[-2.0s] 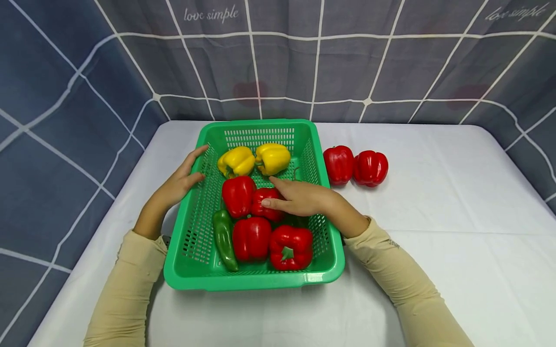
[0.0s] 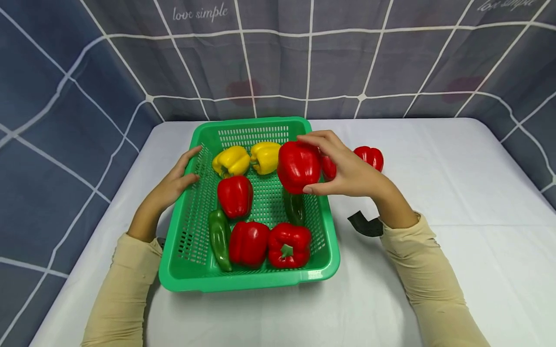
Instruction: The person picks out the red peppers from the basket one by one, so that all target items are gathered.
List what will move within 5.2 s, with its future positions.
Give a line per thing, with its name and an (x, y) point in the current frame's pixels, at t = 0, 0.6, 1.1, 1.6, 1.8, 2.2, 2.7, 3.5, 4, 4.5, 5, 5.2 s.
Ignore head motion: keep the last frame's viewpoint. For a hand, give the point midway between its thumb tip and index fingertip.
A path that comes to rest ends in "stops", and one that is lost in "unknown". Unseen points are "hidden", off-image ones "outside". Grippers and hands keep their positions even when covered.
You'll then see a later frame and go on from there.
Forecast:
red bell pepper: (299, 167) (311, 157) (329, 148) (347, 144) (357, 142) (384, 132) (393, 140) (400, 145) (403, 148) (402, 157) (401, 162) (401, 163)
right hand: (300, 164) (314, 155) (331, 146) (349, 143) (360, 140) (387, 131) (395, 134) (403, 140) (407, 145) (405, 151) stops

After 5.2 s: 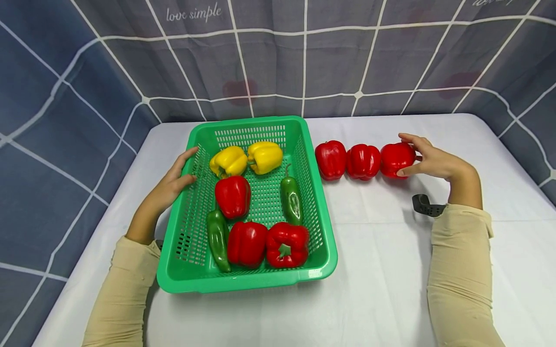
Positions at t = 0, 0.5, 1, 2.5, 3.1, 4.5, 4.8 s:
right hand: (400, 153) (401, 153) (398, 156) (396, 152) (397, 145) (291, 145) unknown

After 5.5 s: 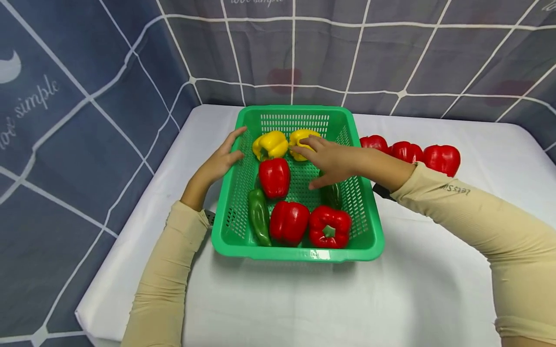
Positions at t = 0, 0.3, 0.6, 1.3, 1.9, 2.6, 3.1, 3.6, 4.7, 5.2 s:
red bell pepper: (275, 178) (275, 178) (275, 178) (272, 179) (273, 172) (284, 155) (324, 140) (391, 153) (384, 189) (384, 190)
right hand: (299, 167) (286, 170) (274, 177) (270, 178) (270, 172) (283, 154) (328, 139) (401, 155) (386, 194) (384, 195)

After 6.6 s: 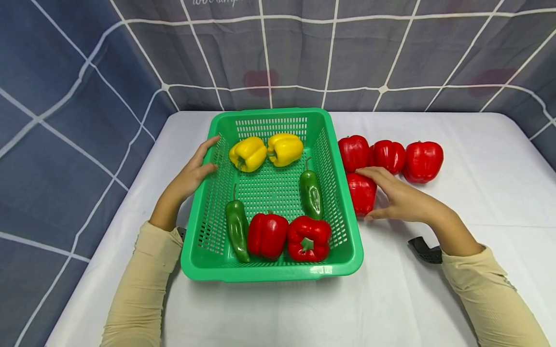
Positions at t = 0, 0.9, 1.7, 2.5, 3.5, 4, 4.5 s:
right hand: (362, 197) (365, 193) (365, 183) (323, 199) (269, 234) (259, 237) (259, 236)

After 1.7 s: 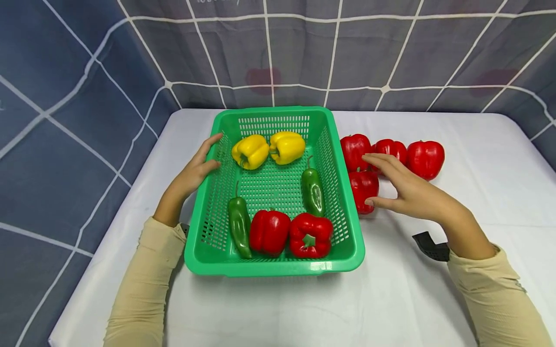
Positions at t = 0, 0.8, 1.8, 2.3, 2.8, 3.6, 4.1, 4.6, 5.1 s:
red bell pepper: (269, 232) (269, 232) (269, 232) (267, 230) (267, 230) (265, 197) (288, 171) (325, 163) (340, 162)
right hand: (367, 182) (325, 196) (271, 230) (262, 233) (261, 233) (261, 199) (287, 173) (327, 164) (342, 163)

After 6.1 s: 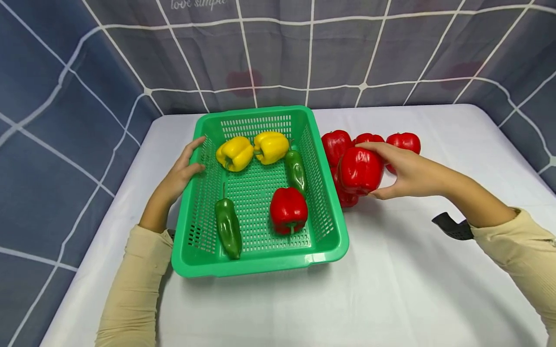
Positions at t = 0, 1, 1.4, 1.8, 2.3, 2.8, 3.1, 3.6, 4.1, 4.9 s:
red bell pepper: (361, 171) (387, 178) (385, 183) (382, 184) (379, 185) stops
right hand: (365, 173) (389, 182) (388, 187) (384, 189) (380, 189) (379, 188) (380, 186) (384, 178) (362, 156) (323, 147)

